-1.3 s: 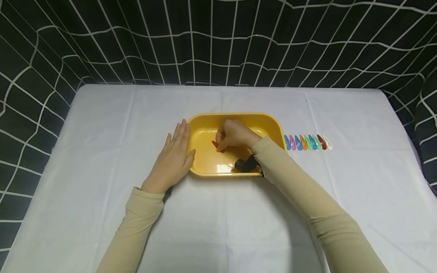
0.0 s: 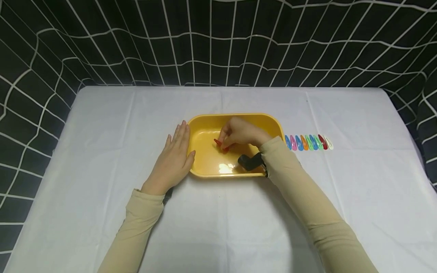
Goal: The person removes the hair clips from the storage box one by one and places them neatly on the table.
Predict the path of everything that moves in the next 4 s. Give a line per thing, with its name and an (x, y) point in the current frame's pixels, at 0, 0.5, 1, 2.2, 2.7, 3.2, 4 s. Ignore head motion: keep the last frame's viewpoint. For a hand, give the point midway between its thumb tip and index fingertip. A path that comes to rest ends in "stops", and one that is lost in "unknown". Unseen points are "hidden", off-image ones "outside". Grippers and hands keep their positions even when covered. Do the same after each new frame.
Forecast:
red hair clip: (221, 146) (228, 138) (242, 134) (288, 133) (308, 132) (319, 133) (333, 137)
right hand: (231, 146) (238, 139) (252, 134) (292, 133) (310, 132) (320, 132) (332, 137)

